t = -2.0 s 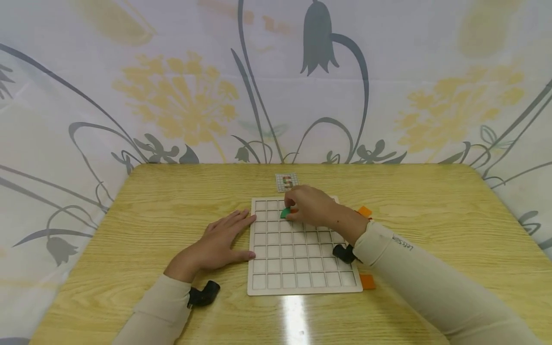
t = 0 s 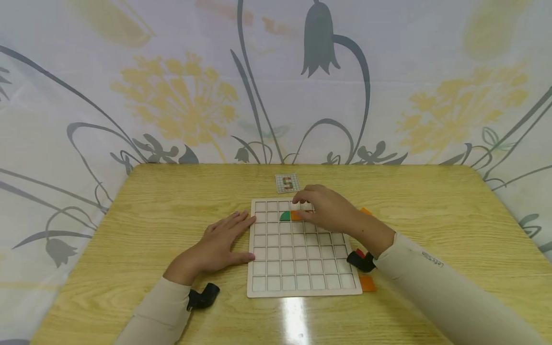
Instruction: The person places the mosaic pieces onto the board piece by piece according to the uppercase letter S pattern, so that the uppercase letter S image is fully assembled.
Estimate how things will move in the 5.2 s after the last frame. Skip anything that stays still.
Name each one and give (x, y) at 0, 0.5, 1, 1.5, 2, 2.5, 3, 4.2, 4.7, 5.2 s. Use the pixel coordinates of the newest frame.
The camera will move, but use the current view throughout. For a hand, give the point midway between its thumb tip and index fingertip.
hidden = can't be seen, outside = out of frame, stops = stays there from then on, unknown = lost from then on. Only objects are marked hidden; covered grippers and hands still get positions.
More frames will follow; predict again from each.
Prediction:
right hand: (296, 210) (332, 207) (347, 200) (357, 197) (360, 209) (362, 213) (362, 214) (363, 214) (364, 214) (365, 201)

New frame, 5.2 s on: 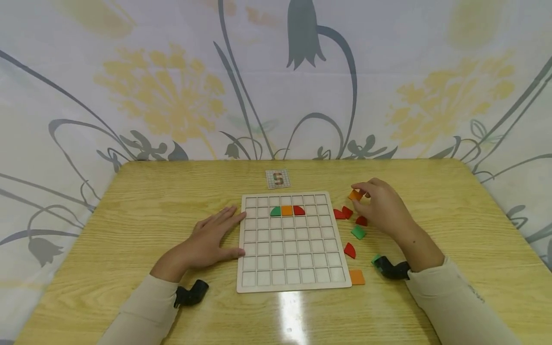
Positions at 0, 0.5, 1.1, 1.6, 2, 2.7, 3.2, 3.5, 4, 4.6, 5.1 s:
orange square mosaic piece: (355, 196) (341, 198) (335, 201) (329, 205) (320, 215) (294, 213) (281, 209) (274, 208) (277, 214) (279, 221) (279, 222)
right hand: (354, 196) (340, 199) (334, 203) (328, 207) (319, 217) (294, 216) (281, 213) (274, 212) (277, 217) (278, 223) (279, 225)

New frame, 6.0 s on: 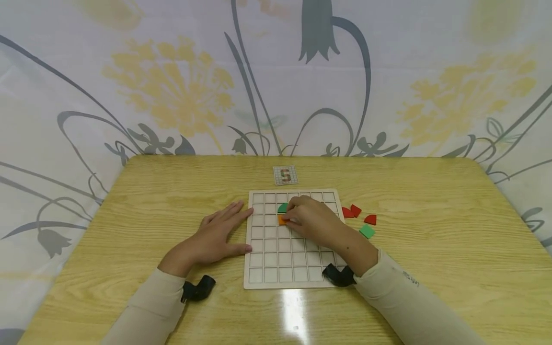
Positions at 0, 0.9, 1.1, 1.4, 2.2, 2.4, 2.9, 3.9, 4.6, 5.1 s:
right hand: (286, 223) (284, 222) (284, 222) (285, 222) (319, 207) (334, 205) (348, 198) (349, 201) (346, 212) (345, 212)

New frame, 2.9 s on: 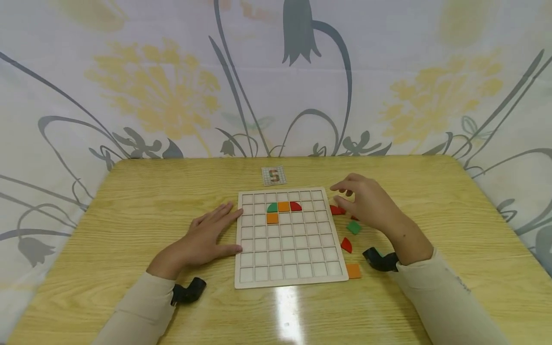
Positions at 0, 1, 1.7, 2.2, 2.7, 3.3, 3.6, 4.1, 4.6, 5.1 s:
red quarter-circle mosaic piece: (336, 210) (336, 210) (334, 209) (334, 208) (335, 208) (335, 207) (334, 206) (332, 206) (331, 206) (321, 206)
right hand: (334, 196) (336, 199) (333, 210) (332, 210) (332, 211) (331, 210) (331, 209) (330, 209) (329, 211) (320, 210)

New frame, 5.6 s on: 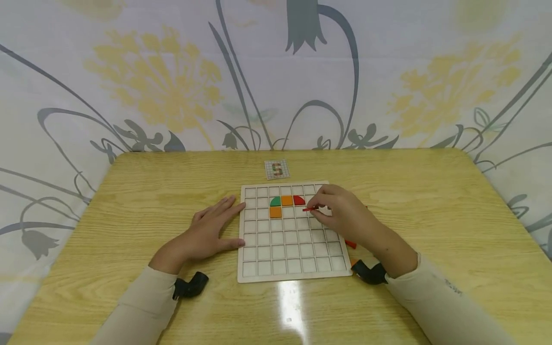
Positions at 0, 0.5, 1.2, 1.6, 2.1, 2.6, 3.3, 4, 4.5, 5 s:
red quarter-circle mosaic piece: (310, 209) (297, 216) (283, 217) (278, 219) (278, 222) stops
right hand: (312, 214) (298, 220) (284, 221) (279, 224) (278, 227) (277, 231) (278, 228) (279, 228) (280, 227) (293, 216)

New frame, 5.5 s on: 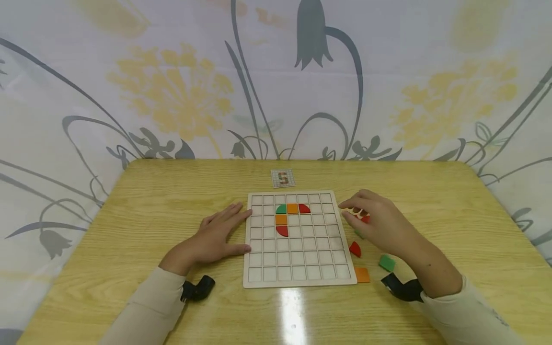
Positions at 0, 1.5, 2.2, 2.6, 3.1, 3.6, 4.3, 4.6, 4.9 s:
green square mosaic piece: (359, 233) (363, 231) (362, 229) (361, 229) (355, 223) (339, 209) (309, 192) (297, 209) (297, 221)
right hand: (342, 214) (365, 232) (363, 230) (362, 231) (356, 224) (339, 210) (308, 195) (298, 211) (296, 225)

